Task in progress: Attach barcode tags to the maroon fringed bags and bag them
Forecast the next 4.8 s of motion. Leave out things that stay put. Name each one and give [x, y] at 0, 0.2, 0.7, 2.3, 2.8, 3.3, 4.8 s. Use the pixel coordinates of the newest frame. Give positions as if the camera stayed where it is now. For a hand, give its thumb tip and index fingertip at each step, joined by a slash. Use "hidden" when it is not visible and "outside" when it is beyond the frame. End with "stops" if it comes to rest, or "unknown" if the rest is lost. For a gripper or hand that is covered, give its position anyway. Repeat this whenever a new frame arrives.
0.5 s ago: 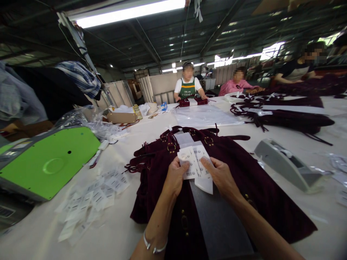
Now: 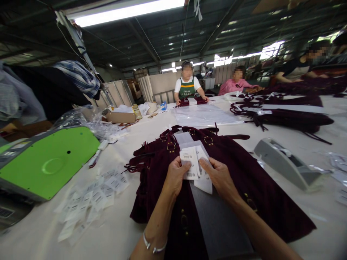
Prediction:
white barcode label sheets: [196, 166] [196, 166] [194, 166] hidden hidden [189, 113] hidden
left hand: [192, 162]/[190, 156] [190, 161]/[189, 156] [191, 161]/[187, 157] [197, 140]/[201, 135] [198, 139]/[200, 134] [197, 138]/[197, 131] unknown

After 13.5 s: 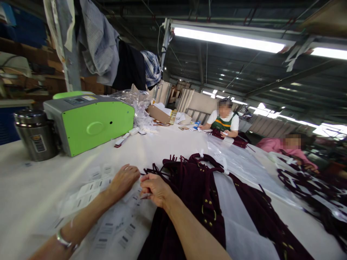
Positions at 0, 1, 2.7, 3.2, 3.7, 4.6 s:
white barcode label sheets: hidden hidden [217, 157] [237, 157] [268, 157] hidden
barcode hang tag with plastic loop: [137, 191] [139, 226] hidden hidden [230, 182] hidden
left hand: [135, 176]/[137, 179] [141, 166]/[146, 158] unknown
right hand: [139, 186]/[142, 180] [142, 191]/[138, 187] [215, 156]/[226, 156] unknown

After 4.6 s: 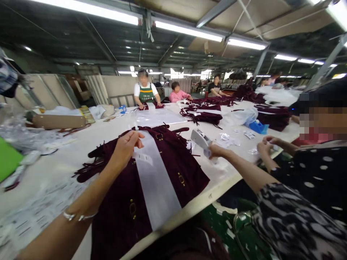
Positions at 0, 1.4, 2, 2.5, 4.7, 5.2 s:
white barcode label sheets: [206, 149] [202, 153] [208, 157] stops
barcode hang tag with plastic loop: [142, 157] [141, 165] [142, 164] [142, 165] hidden hidden
left hand: [140, 133]/[144, 138] [135, 141]/[138, 145] stops
right hand: [211, 159]/[209, 155] [203, 152]/[204, 147] [207, 142]/[213, 137] [201, 143]/[206, 137] [189, 154]/[188, 152] [187, 150]/[188, 147]

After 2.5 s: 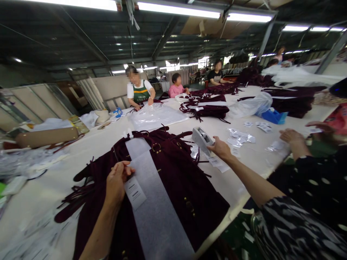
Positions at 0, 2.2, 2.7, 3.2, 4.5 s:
barcode hang tag with plastic loop: [135, 193] hidden hidden [145, 225] [145, 198]
right hand: [208, 146]/[214, 137] [196, 161]/[194, 159] [192, 157]/[193, 151] [196, 158]/[192, 153] [116, 173]/[120, 176]

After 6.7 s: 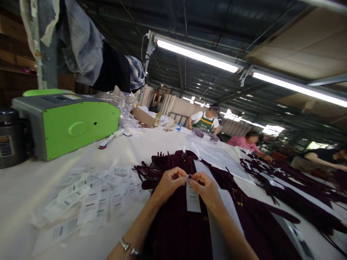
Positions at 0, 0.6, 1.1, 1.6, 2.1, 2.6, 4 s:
barcode hang tag with plastic loop: [193, 197] [193, 197] [193, 194] [193, 196] [193, 197] [193, 196] [202, 203]
left hand: [187, 177]/[186, 178] [192, 181]/[189, 182] [190, 180]/[190, 182] [189, 180]/[189, 183] [189, 180]/[189, 184] [190, 179]/[187, 184] [202, 215]/[207, 204]
right hand: [190, 179]/[192, 179] [193, 181]/[193, 180] [197, 179]/[196, 180] [194, 180]/[193, 182] [192, 181]/[191, 183] [193, 179]/[191, 182] [234, 241]/[230, 238]

